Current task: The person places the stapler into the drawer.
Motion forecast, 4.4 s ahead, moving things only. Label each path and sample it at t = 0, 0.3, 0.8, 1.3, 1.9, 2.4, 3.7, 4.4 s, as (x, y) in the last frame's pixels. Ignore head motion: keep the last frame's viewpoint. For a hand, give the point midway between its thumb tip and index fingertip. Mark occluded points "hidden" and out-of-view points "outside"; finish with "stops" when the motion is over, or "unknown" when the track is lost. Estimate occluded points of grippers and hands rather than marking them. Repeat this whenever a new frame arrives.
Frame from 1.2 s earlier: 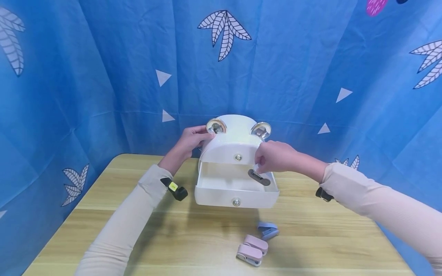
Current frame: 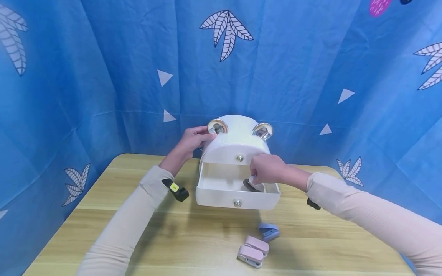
blue mini stapler: (269, 231) (269, 231) (269, 231) (269, 231) (269, 231) (269, 230) (283, 228) (298, 189)
right hand: (254, 180) (256, 180) (258, 177) (280, 178) (277, 216) (267, 233) (283, 232) (294, 196)

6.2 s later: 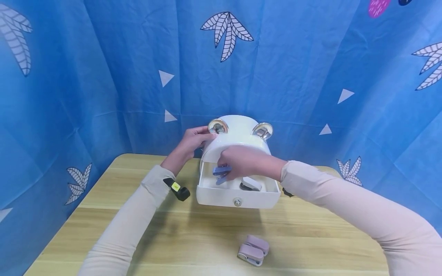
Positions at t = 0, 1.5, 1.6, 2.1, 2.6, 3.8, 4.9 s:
white rectangular drawer: (238, 192) (238, 192) (238, 192) (238, 192) (238, 192) (238, 192) (237, 179)
right hand: (220, 181) (219, 179) (218, 179) (220, 178) (231, 188) (235, 216) (234, 196)

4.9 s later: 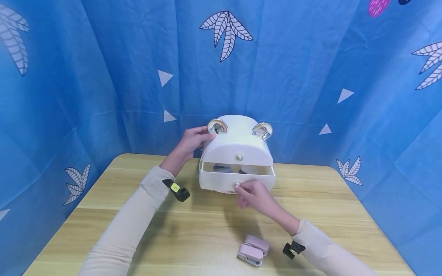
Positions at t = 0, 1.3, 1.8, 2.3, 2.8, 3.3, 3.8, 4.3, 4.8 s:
white rounded drawer: hidden (229, 188) (229, 188) (231, 188) (231, 188) (230, 188) (230, 188) (232, 189) (234, 196)
right hand: (234, 196) (230, 185) (232, 193) (229, 195) (229, 193) (228, 194) (228, 194) (228, 200) (228, 212)

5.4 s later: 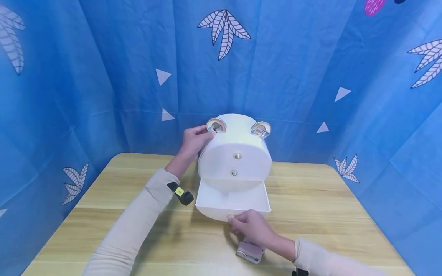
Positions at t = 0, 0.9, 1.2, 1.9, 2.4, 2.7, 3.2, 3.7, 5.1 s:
pink mini stapler: (254, 243) (254, 243) (254, 243) (255, 240) (260, 242) (270, 243) (269, 210) (260, 195) (245, 197)
right hand: (227, 227) (252, 239) (258, 245) (260, 247) (271, 241) (277, 243) (271, 210) (262, 194) (245, 194)

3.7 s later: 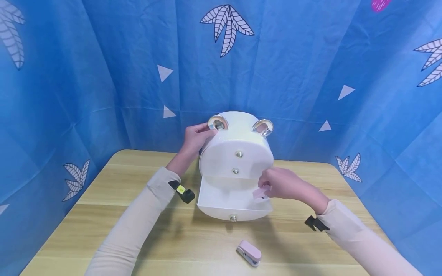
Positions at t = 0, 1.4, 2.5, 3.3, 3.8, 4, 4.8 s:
pink mini stapler: (262, 194) (246, 195) (250, 199) stops
pink mini stapler: (249, 252) (249, 252) (249, 252) (249, 252) (250, 250) (250, 249) (247, 243)
right hand: (264, 192) (246, 193) (245, 205) (246, 242) (252, 251) (253, 250) (251, 244)

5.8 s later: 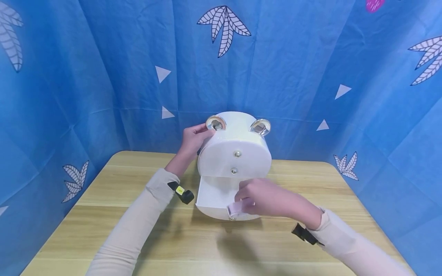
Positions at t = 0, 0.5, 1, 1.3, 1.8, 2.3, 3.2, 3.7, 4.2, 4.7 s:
pink mini stapler: (238, 208) (230, 191) (223, 193) (224, 194) (223, 198) stops
right hand: (239, 208) (230, 193) (222, 191) (222, 192) (218, 198) (217, 198) (227, 215) (235, 231) (230, 231) (229, 230)

